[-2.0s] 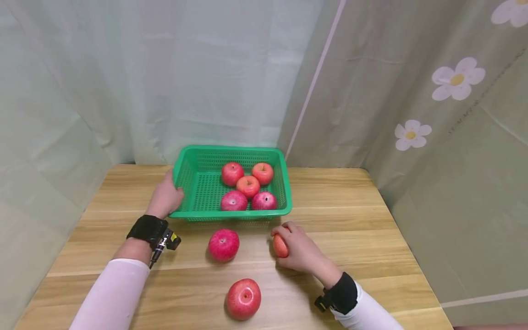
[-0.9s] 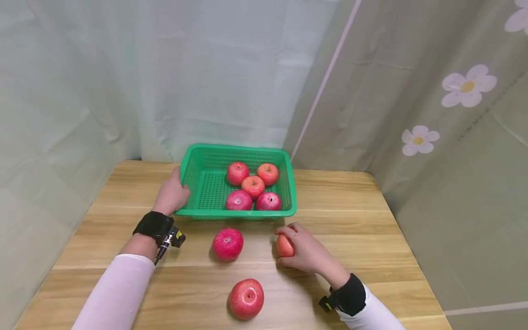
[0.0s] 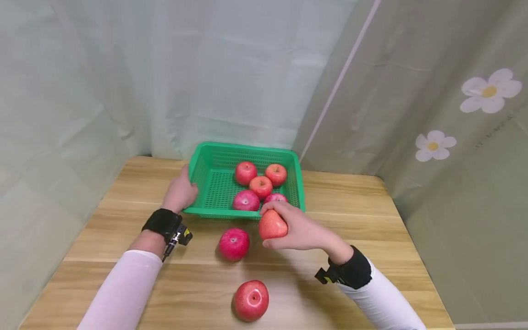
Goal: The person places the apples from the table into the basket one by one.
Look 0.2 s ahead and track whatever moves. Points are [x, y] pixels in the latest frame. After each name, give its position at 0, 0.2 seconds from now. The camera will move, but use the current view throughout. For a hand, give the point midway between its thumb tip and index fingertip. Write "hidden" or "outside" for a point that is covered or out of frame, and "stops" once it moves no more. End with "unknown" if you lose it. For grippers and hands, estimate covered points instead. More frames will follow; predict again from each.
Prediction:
orange-red apple: [273, 226] [267, 203]
right hand: [255, 230] [248, 204]

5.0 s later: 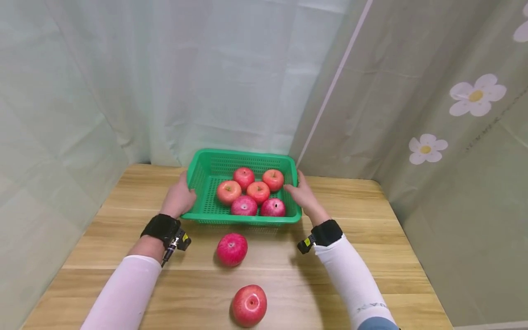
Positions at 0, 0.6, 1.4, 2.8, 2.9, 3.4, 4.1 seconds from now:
left hand: [179, 180] [182, 180] [178, 176] [261, 311] [263, 324] [258, 320] unknown

